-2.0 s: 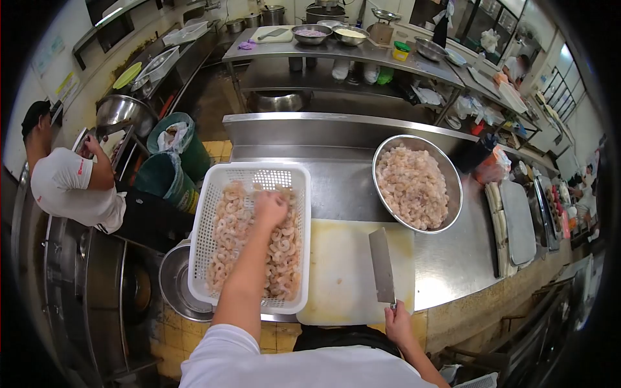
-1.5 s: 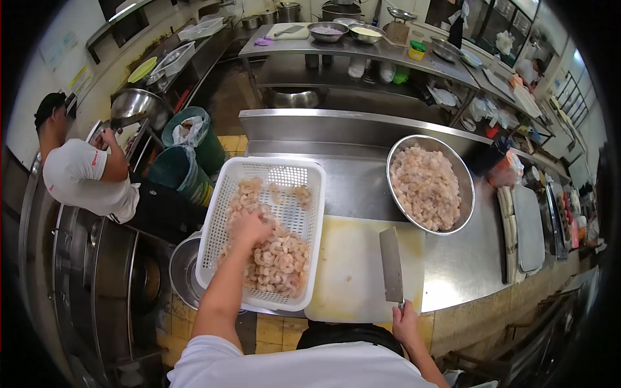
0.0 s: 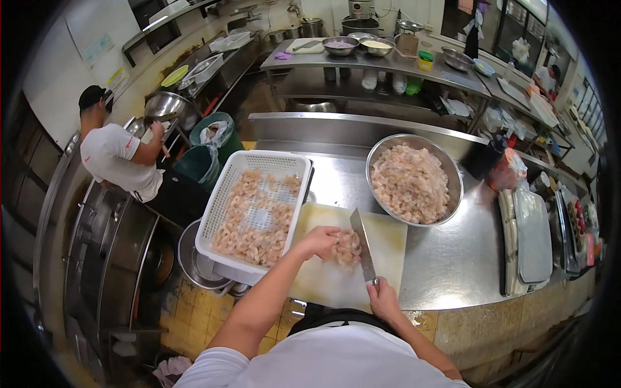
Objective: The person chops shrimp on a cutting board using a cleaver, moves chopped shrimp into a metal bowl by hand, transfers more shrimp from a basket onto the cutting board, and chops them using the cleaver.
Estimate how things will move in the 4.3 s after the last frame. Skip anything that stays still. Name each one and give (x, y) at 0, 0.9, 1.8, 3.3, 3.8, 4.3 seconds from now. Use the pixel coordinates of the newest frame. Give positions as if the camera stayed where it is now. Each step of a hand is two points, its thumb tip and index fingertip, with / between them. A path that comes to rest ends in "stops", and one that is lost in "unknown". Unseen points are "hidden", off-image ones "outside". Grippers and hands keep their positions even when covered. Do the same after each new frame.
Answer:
left hand: (342, 237)/(340, 233) (276, 232)/(279, 234) (286, 214)/(281, 211) (291, 224)/(291, 222) (281, 221)/(283, 224) (330, 228)/(319, 215)

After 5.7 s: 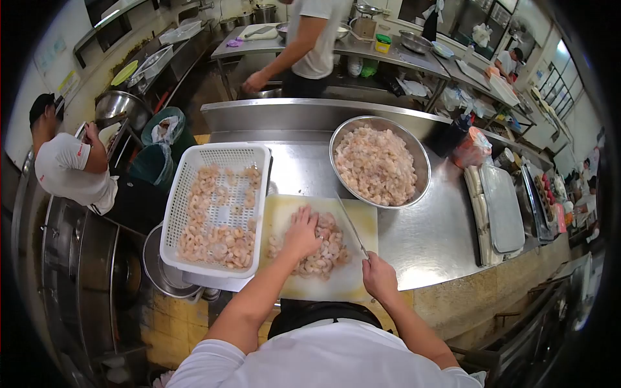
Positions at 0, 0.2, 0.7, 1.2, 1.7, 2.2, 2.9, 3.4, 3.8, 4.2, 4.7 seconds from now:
steel cleaver: (352, 228) (351, 242) (360, 243) (374, 174) (384, 174) (388, 185) (370, 238) (353, 236) (348, 231) (346, 230) (339, 232)
left hand: (322, 232)/(315, 215) (326, 245)/(325, 230) (336, 239)/(331, 219) (338, 246)/(334, 225) (338, 249)/(333, 228) (340, 232)/(334, 213) (347, 263)/(350, 252) (341, 254)/(341, 249) (337, 255)/(337, 250) (334, 253)/(332, 244) (331, 251)/(326, 243)
right hand: (365, 262)/(369, 255) (368, 279)/(370, 272) (372, 282)/(377, 285) (405, 200)/(410, 201) (415, 192)/(419, 194) (416, 222)/(418, 226) (386, 273)/(388, 278) (367, 270)/(371, 273) (365, 263)/(369, 265) (363, 263)/(367, 265) (356, 265)/(361, 267)

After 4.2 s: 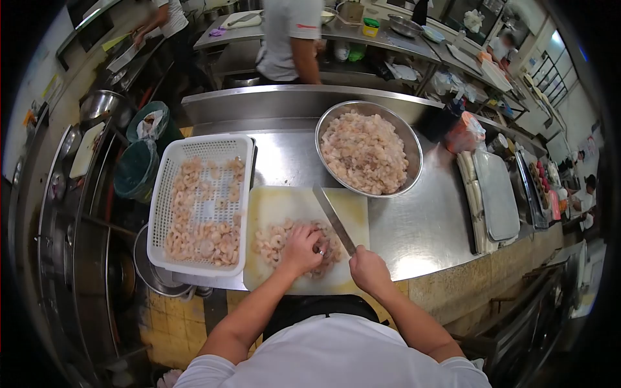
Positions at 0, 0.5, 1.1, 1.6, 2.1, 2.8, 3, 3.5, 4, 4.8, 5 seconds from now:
steel cleaver: (335, 222) (327, 224) (334, 214) (332, 224) (328, 220) (322, 217) (318, 217) (330, 213) (335, 217) (336, 224) (334, 232)
left hand: (323, 246)/(320, 237) (320, 244)/(314, 236) (325, 256)/(318, 239) (330, 272)/(314, 239) (329, 271)/(310, 237) stops
right hand: (354, 256)/(358, 258) (347, 258)/(352, 260) (352, 252)/(358, 253) (350, 259)/(355, 260) (348, 257)/(355, 258) (343, 253)/(349, 254) (337, 252)/(344, 253) (350, 252)/(359, 256) (356, 251)/(365, 255) (359, 264)/(367, 268) (354, 265)/(363, 268)

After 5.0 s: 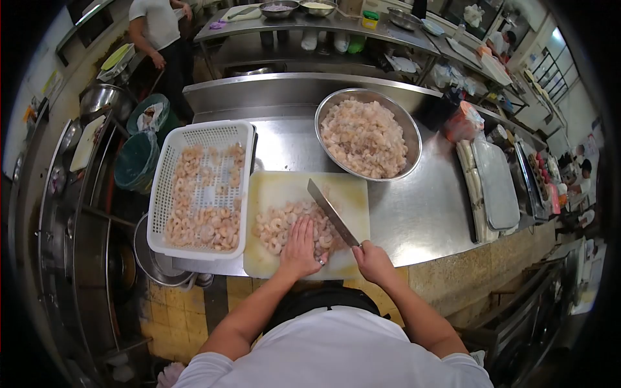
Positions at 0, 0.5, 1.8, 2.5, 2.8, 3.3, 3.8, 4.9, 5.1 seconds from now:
steel cleaver: (334, 214) (332, 200) (326, 212) (332, 209) (324, 205) (319, 205) (324, 210) (322, 205) (332, 221)
left hand: (325, 252)/(311, 219) (325, 256)/(309, 221) (321, 250)/(301, 222) stops
right hand: (355, 248)/(363, 251) (356, 236)/(365, 242) (341, 249)/(351, 254) (350, 245)/(359, 249) (344, 244)/(354, 248) (338, 240)/(348, 245) (339, 247)/(349, 253) (340, 243)/(349, 248) (349, 262)/(357, 268)

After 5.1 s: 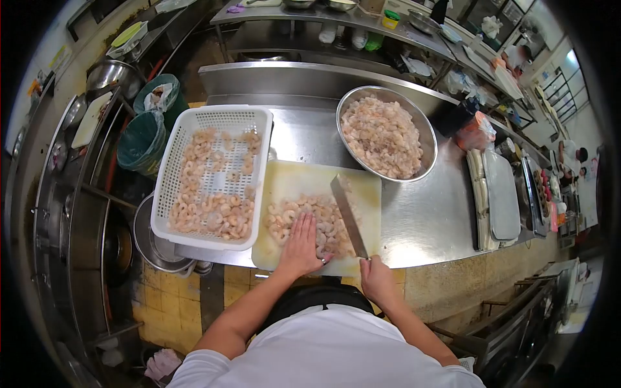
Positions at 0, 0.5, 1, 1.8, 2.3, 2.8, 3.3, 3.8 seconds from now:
steel cleaver: (348, 217) (341, 206) (332, 195) (322, 202) (325, 197) (337, 191) (341, 195) (356, 206)
right hand: (362, 260)/(369, 266) (355, 244)/(363, 250) (348, 240)/(358, 245) (343, 237)/(351, 242) (344, 233)/(354, 237) (355, 231)/(363, 237) (360, 231)/(368, 238) (373, 251)/(380, 257)

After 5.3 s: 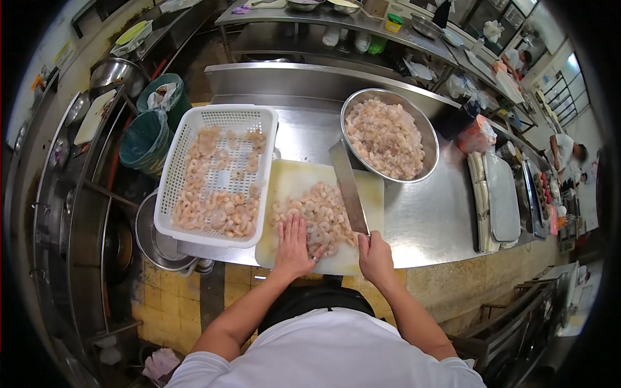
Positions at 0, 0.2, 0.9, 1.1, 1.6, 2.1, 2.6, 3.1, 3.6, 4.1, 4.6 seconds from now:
steel cleaver: (349, 190) (333, 202) (336, 205) (332, 195) (329, 210) (330, 204) (328, 202) (331, 212) (335, 203) (344, 209) (340, 199)
right hand: (359, 236)/(365, 243) (348, 240)/(357, 246) (353, 242)/(361, 247) (351, 241)/(359, 247) (351, 245)/(361, 249) (354, 241)/(364, 246) (353, 243)/(364, 247) (356, 242)/(366, 245) (363, 242)/(372, 246) (368, 242)/(378, 246) (365, 238)/(374, 242)

